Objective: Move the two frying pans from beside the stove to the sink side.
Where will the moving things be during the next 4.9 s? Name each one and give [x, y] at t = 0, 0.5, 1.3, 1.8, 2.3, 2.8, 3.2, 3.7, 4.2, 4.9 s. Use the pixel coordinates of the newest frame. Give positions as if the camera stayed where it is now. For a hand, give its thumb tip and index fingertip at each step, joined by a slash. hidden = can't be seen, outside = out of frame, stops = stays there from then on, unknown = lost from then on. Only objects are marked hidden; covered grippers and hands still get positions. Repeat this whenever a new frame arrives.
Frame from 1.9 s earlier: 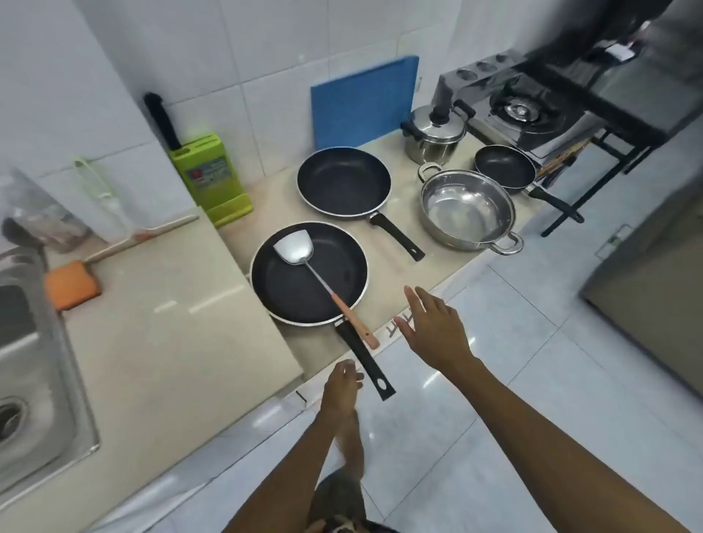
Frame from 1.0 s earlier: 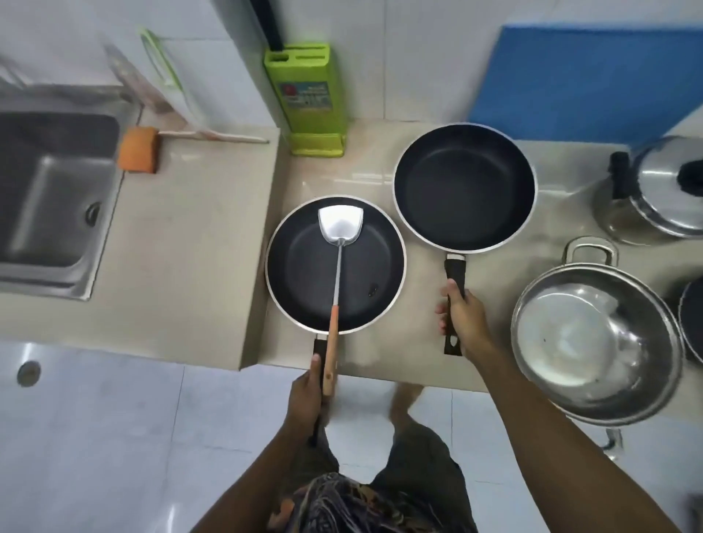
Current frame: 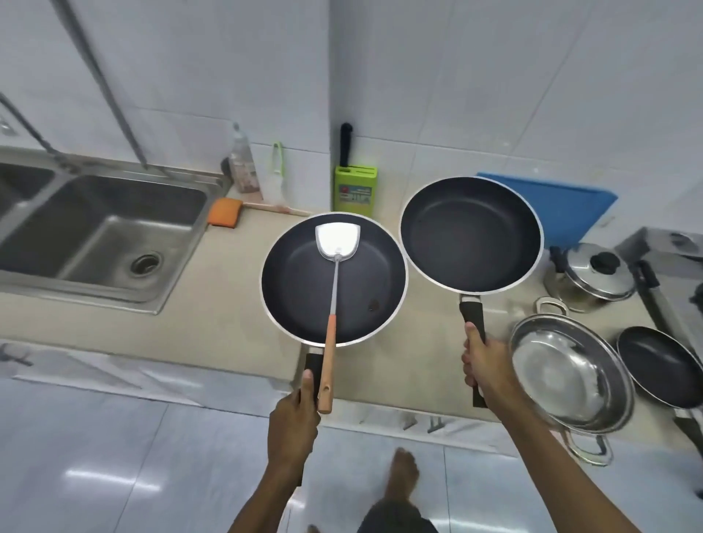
large black frying pan: [334, 279] outside outside outside outside outside outside outside outside outside
large black frying pan: [471, 235] [210, 253] outside outside outside outside outside outside outside outside
metal spatula with wooden handle: [333, 310] outside outside outside outside outside outside outside outside outside
left hand: [307, 372]/[315, 416] outside/[39, 506] outside outside outside outside outside outside outside outside
right hand: [471, 324]/[467, 347] [261, 339]/[264, 366] outside outside outside outside outside outside outside outside

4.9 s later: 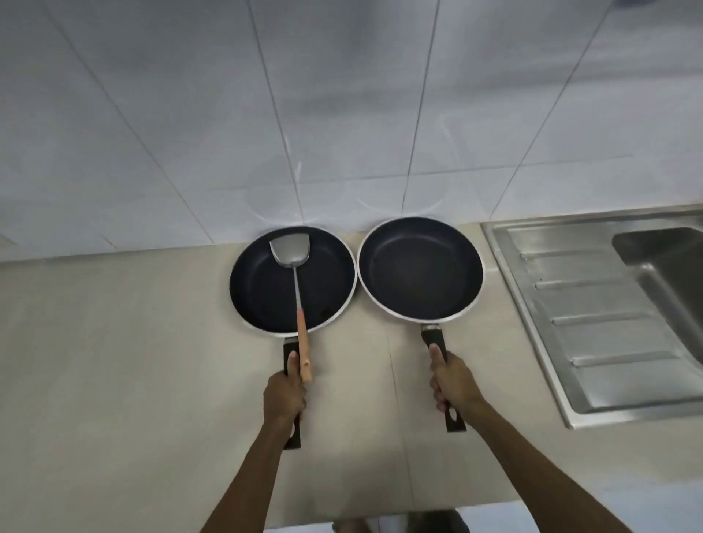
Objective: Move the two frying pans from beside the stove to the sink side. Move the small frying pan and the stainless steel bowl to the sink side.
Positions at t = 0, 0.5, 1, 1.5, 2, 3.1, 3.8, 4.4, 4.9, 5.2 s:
left hand: [291, 352]/[301, 392] [296, 394]/[302, 437] outside outside outside outside outside outside outside outside
right hand: [433, 344]/[431, 371] [438, 388]/[437, 410] outside outside outside outside outside outside outside outside

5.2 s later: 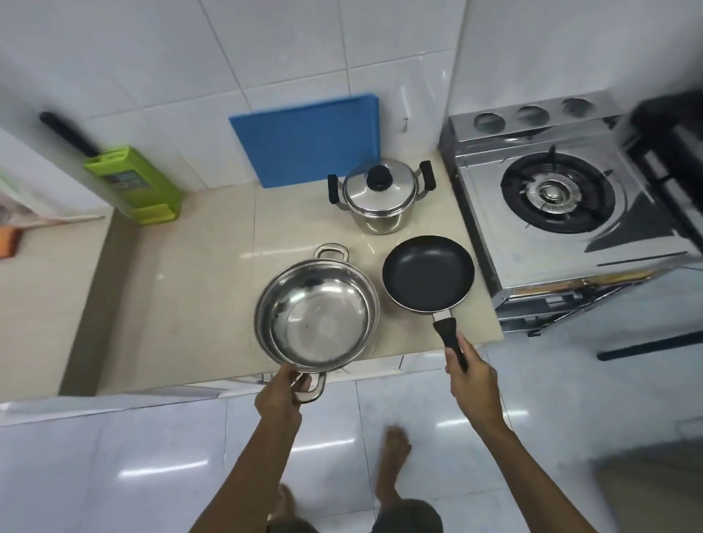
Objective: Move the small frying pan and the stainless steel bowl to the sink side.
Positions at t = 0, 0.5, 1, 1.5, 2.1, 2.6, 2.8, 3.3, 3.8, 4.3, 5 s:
two-handled stainless steel bowl: [317, 314] [143, 327] outside outside outside outside outside outside outside outside outside
small black frying pan: [428, 274] [278, 245] outside outside outside outside outside outside outside outside outside
left hand: [303, 363]/[297, 369] [117, 400]/[114, 405] outside outside outside outside outside outside outside outside outside
right hand: [449, 352]/[457, 335] [277, 343]/[283, 320] outside outside outside outside outside outside outside outside outside

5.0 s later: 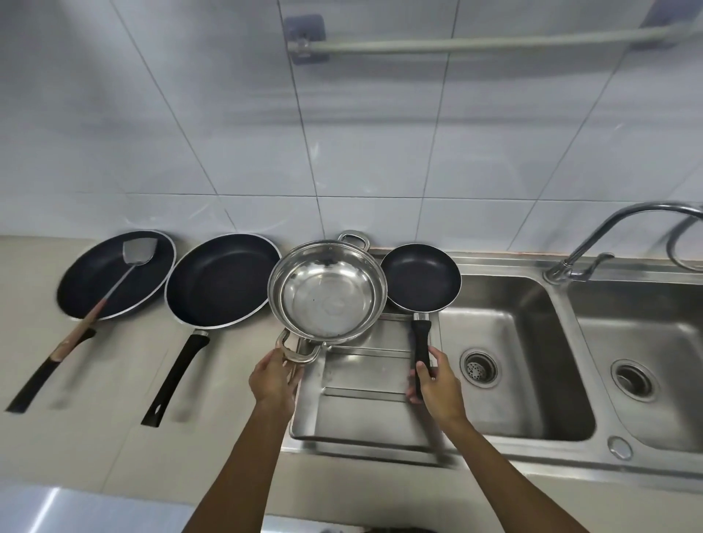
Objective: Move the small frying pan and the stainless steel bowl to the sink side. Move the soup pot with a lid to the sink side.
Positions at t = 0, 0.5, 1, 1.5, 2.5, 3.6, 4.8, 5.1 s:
left hand: [286, 348]/[288, 349] [324, 427]/[316, 416] outside/[462, 513] outside outside outside outside outside
right hand: [422, 365]/[426, 347] [418, 445]/[421, 424] outside outside unknown

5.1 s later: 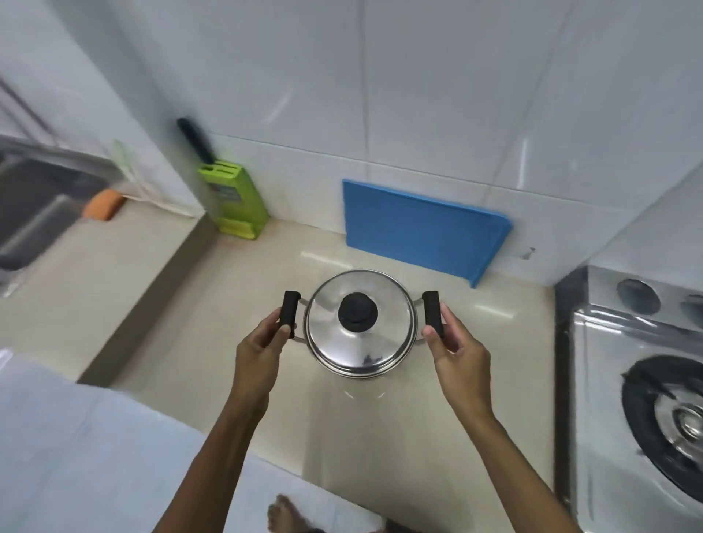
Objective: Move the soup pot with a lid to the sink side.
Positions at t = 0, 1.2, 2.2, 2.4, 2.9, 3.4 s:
steel soup pot with lid: [359, 323] outside outside outside outside outside
left hand: [286, 328]/[285, 309] outside outside outside outside outside
right hand: [426, 330]/[440, 302] outside outside outside outside outside

